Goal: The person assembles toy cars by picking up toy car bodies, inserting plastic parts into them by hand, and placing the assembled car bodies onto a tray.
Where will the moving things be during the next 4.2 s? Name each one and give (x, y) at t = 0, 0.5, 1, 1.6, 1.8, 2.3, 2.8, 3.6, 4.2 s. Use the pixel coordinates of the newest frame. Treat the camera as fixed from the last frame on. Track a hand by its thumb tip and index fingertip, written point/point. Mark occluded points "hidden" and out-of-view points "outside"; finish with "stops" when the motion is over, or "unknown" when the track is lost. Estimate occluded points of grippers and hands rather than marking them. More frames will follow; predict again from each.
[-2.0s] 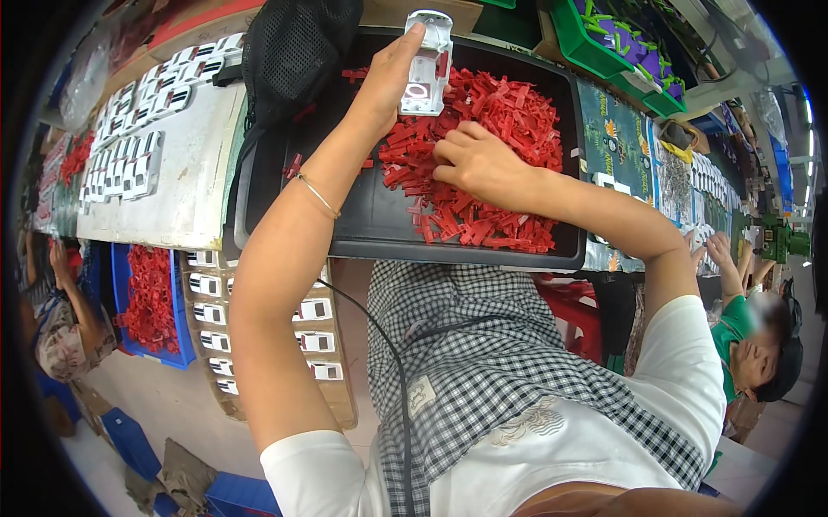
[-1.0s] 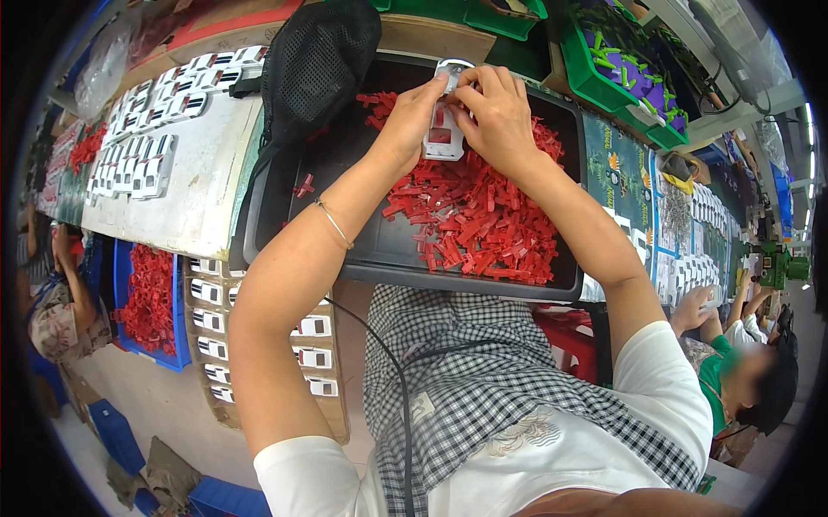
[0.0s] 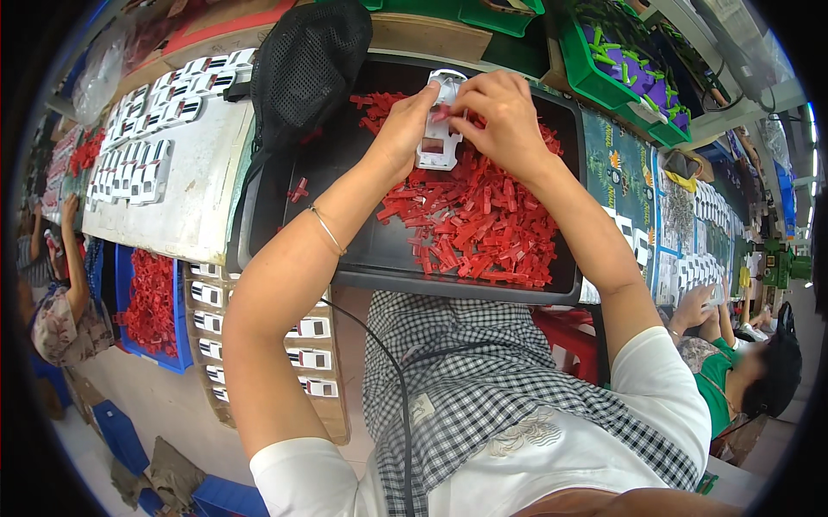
left hand: (433, 83)/(454, 99) (434, 91)/(453, 101) (431, 90)/(450, 99) (426, 90)/(447, 102) (431, 90)/(448, 101) (425, 87)/(444, 97) (427, 88)/(446, 98) (445, 115)/(448, 114) (445, 116)/(441, 113)
right hand: (454, 124)/(458, 114) (452, 126)/(453, 117) (451, 125)/(452, 116) (448, 125)/(448, 119) (448, 120)/(449, 114) (451, 120)/(448, 114) (452, 116)/(451, 108) (453, 111)/(452, 84) (449, 114)/(452, 88)

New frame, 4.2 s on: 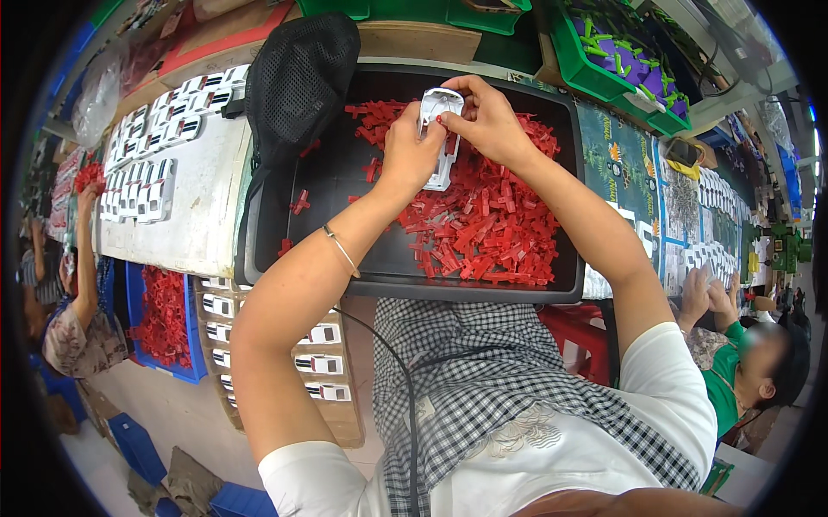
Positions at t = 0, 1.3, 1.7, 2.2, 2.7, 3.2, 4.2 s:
white toy car body: (439, 138) (180, 191) (186, 171) (174, 184) stops
white toy car body: hidden hidden hidden (615, 223) (596, 230) (610, 218) (483, 179)
left hand: (438, 121)/(434, 118) (167, 192)/(163, 181) (190, 179)/(175, 164) (169, 172)/(161, 158) (315, 256)/(333, 192) (458, 270)/(507, 252) (492, 160)/(492, 145)
right hand: (441, 119)/(443, 92) (310, 182)/(312, 147) (394, 273)/(381, 264) (531, 230)/(528, 209) (588, 266)/(598, 227) (607, 243)/(616, 225) (529, 163)/(504, 151)

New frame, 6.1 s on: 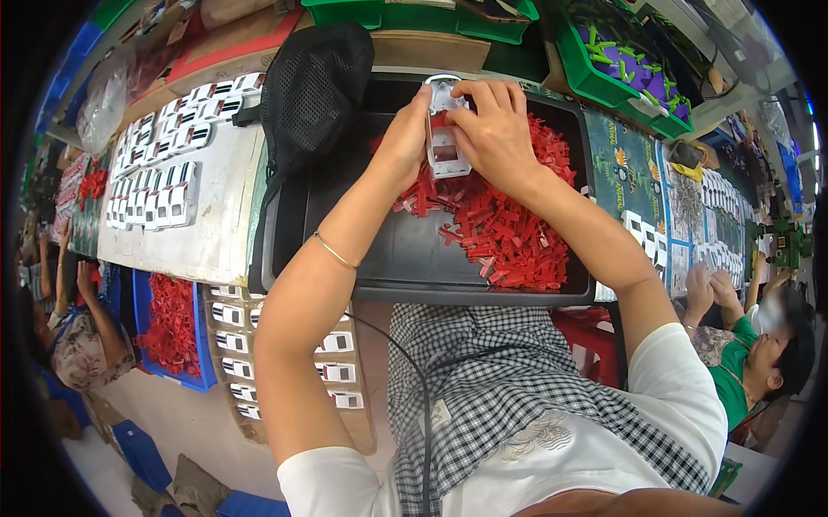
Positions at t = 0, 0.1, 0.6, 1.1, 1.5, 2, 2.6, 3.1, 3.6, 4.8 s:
white toy car body: (446, 127) (448, 130) (451, 130) (455, 133) (455, 136) (457, 138) (459, 139) (453, 136) (191, 154) (165, 193)
small red plastic insert: (439, 120) (441, 117) (450, 111) (451, 113) (454, 116) (455, 119) (457, 119) hidden hidden hidden
left hand: (425, 88)/(451, 94) (432, 90)/(456, 96) (450, 112)/(462, 108) (451, 115)/(457, 110) (457, 118)/(454, 119) (458, 120)/(453, 121) (460, 120)/(454, 119) (455, 121)/(448, 115) (218, 163)/(185, 145) (227, 169)/(214, 143)
right hand: (457, 131)/(456, 121) (460, 125)/(459, 116) (465, 120)/(468, 101) (463, 114)/(461, 83) (461, 114)/(456, 84) (460, 118)/(457, 90) (462, 119)/(456, 88) (455, 118)/(451, 90) (474, 102)/(469, 75) (511, 103)/(507, 90)

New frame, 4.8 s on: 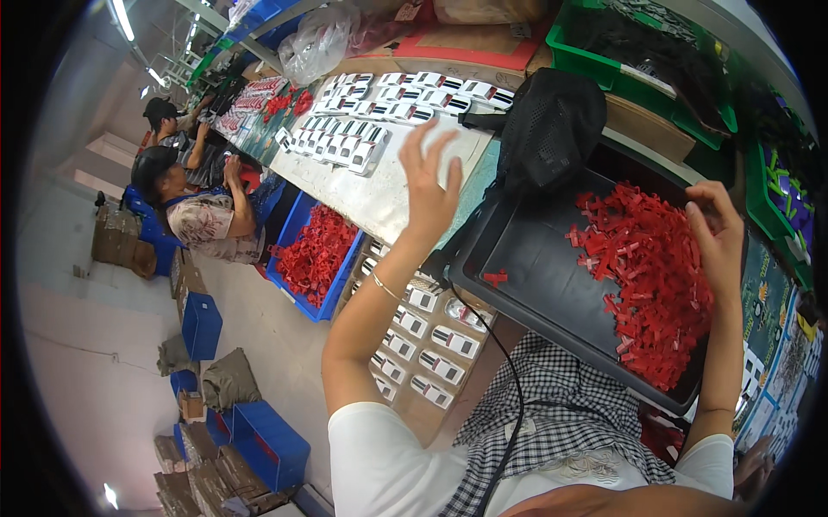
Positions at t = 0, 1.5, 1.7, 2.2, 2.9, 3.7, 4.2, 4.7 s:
white toy car body: hidden (764, 317) (740, 310) (620, 190) (634, 207) (635, 206) (642, 205) (646, 219)
small red plastic insert: hidden hidden hidden hidden (636, 219) (630, 235) (639, 222) (646, 210)
left hand: (457, 163)/(455, 138) (655, 329)/(674, 322) (708, 275)/(718, 256) (633, 164)/(637, 179) (633, 163)/(651, 186) (625, 163)/(647, 180) (633, 173)/(652, 178) (639, 180)/(657, 192)
right hand: (693, 209)/(693, 197) (773, 355)/(763, 346) (763, 342)/(752, 330) (649, 281)/(647, 263) (643, 233)/(647, 218) (638, 234)/(642, 224) (644, 231)/(650, 223) (652, 219)/(656, 211)

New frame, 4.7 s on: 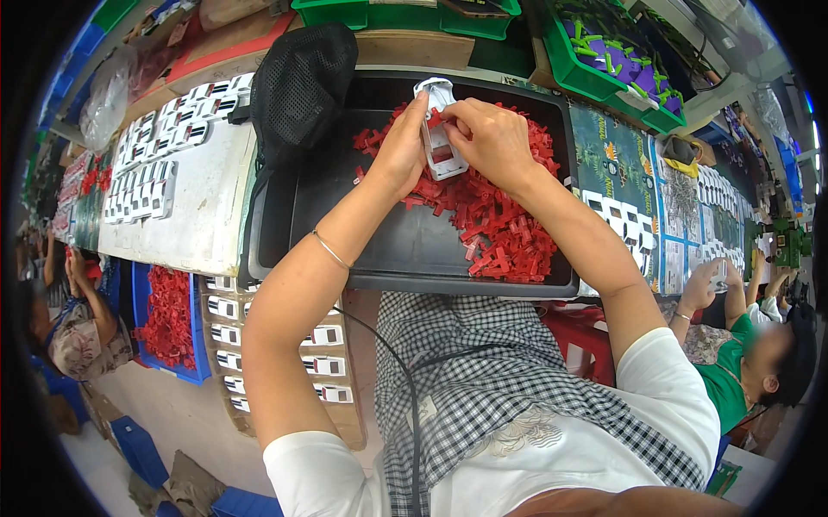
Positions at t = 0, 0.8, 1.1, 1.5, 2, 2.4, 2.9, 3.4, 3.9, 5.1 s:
white toy car body: (441, 129) (439, 131) (438, 130) (446, 132) (448, 135) (447, 141) (447, 139) (442, 133) (178, 181) (176, 194)
left hand: (417, 93)/(446, 98) (418, 98)/(443, 101) (418, 96)/(445, 99) (436, 107)/(449, 106) (447, 116)/(440, 99) (449, 124)/(441, 102) (449, 121)/(441, 92) (440, 120)/(436, 92) (202, 181)/(178, 163) (520, 172)/(535, 133)
right hand: (448, 125)/(449, 115) (448, 132)/(450, 127) (449, 132)/(450, 127) (455, 127)/(452, 122) (458, 112)/(462, 87) (449, 122)/(452, 96) (448, 122)/(452, 92) (442, 119)/(447, 88) (600, 210)/(604, 185) (634, 187)/(629, 173)

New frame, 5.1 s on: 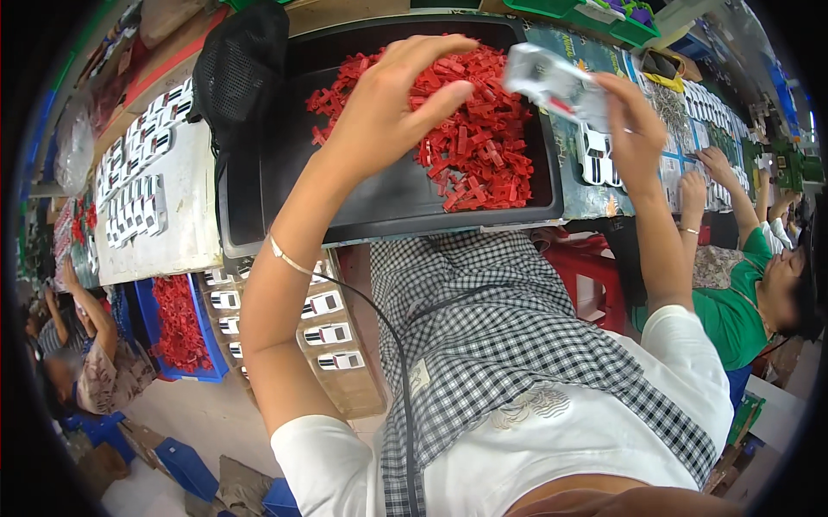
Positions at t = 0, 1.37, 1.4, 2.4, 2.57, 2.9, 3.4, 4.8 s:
white toy car body: (556, 85) (386, 77) (386, 76) (391, 75) (392, 75) (383, 80) (394, 87) (194, 176)
small red plastic insert: hidden (381, 87) (381, 87) (381, 65) (386, 63) (379, 63) (392, 69) hidden
left hand: (464, 91)/(473, 48) (364, 57)/(379, 56) (362, 56)/(379, 55) (368, 55)/(386, 54) (374, 56)/(389, 54) (382, 61)/(388, 57) (392, 72)/(394, 63) (203, 189)/(185, 171)
right hand: (607, 96)/(598, 81) (395, 80)/(394, 72) (395, 82)/(394, 75) (399, 69)/(399, 63) (399, 67)/(397, 47) (387, 67)/(391, 26) (396, 65)/(389, 42) (390, 95)/(379, 84)

